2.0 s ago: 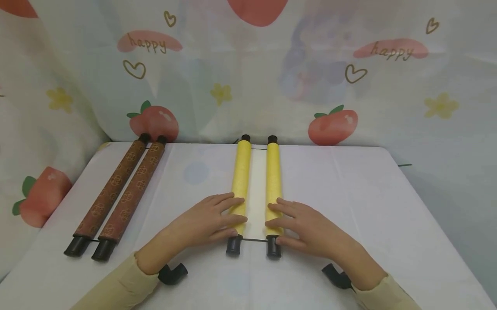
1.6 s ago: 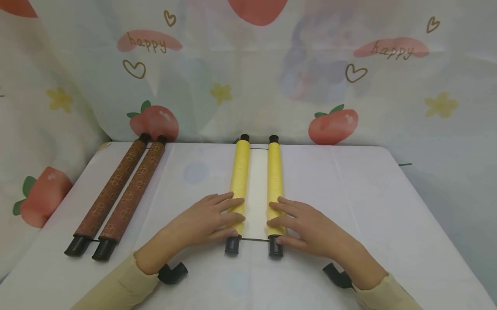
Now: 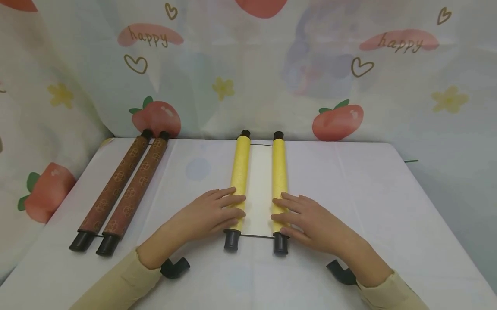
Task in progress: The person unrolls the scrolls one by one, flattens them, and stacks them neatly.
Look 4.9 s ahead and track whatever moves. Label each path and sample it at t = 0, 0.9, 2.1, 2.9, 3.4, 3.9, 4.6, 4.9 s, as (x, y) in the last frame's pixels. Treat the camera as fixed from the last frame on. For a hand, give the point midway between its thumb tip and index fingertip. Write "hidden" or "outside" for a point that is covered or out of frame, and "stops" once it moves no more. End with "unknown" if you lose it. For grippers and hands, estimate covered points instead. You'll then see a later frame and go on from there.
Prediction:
left hand: (248, 218) (247, 218) (245, 218) (243, 217) (242, 217) (240, 216) (237, 214) (235, 213)
right hand: (286, 225) (288, 226) (291, 226) (294, 225) (294, 225) stops

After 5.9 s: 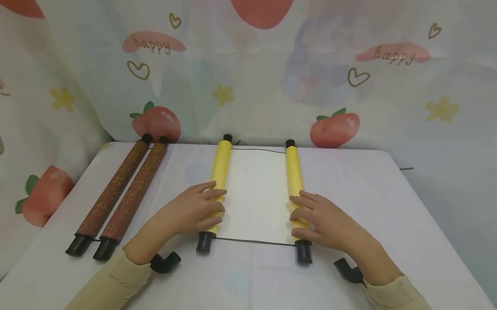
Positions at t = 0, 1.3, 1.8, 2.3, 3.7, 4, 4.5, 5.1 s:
left hand: (230, 216) (227, 212) (224, 212) (222, 210) (216, 206) (217, 207) stops
right hand: (301, 228) (304, 224) (308, 224) (310, 224) (314, 224) stops

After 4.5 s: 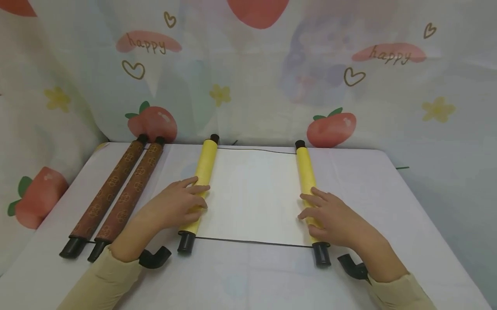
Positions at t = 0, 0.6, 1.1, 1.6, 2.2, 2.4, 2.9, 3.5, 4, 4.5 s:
left hand: (212, 210) (211, 211) (211, 212) (209, 211) (206, 210) (206, 210) (206, 206) (207, 205) (201, 205) (198, 208)
right hand: (315, 222) (314, 224) (317, 224) (320, 226) (319, 224) (320, 225) (320, 225) (319, 225) (323, 224) (325, 226)

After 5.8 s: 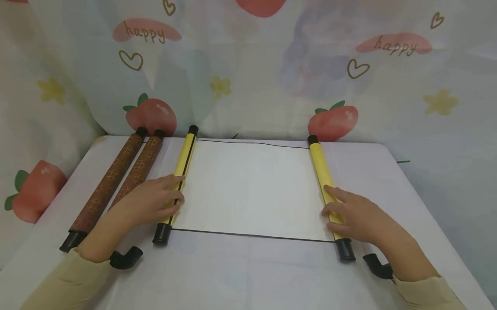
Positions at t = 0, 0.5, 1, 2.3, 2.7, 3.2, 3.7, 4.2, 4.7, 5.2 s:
left hand: (189, 203) (186, 204) (181, 203) (176, 209) (175, 208) (175, 208) (178, 210) (179, 206) (140, 192) (120, 184)
right hand: (335, 221) (339, 220) (343, 221) (355, 222) (353, 226) (357, 222) (355, 224) (338, 215) (274, 206) (203, 192)

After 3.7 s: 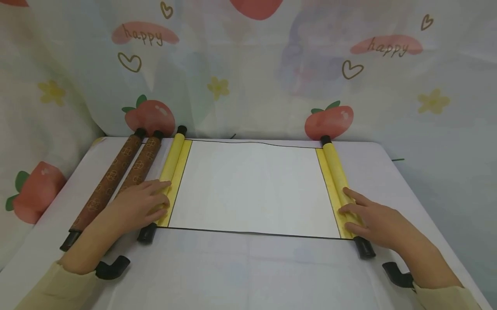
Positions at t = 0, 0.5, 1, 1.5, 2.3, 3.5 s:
brown patterned scroll: (119, 184) (119, 184) (119, 184) (119, 184) (118, 184) (136, 167)
left hand: (177, 209) (178, 205) (139, 192) (120, 184) (115, 184) (143, 176)
right hand: (350, 221) (334, 212) (271, 204) (201, 191) (129, 192) (138, 178)

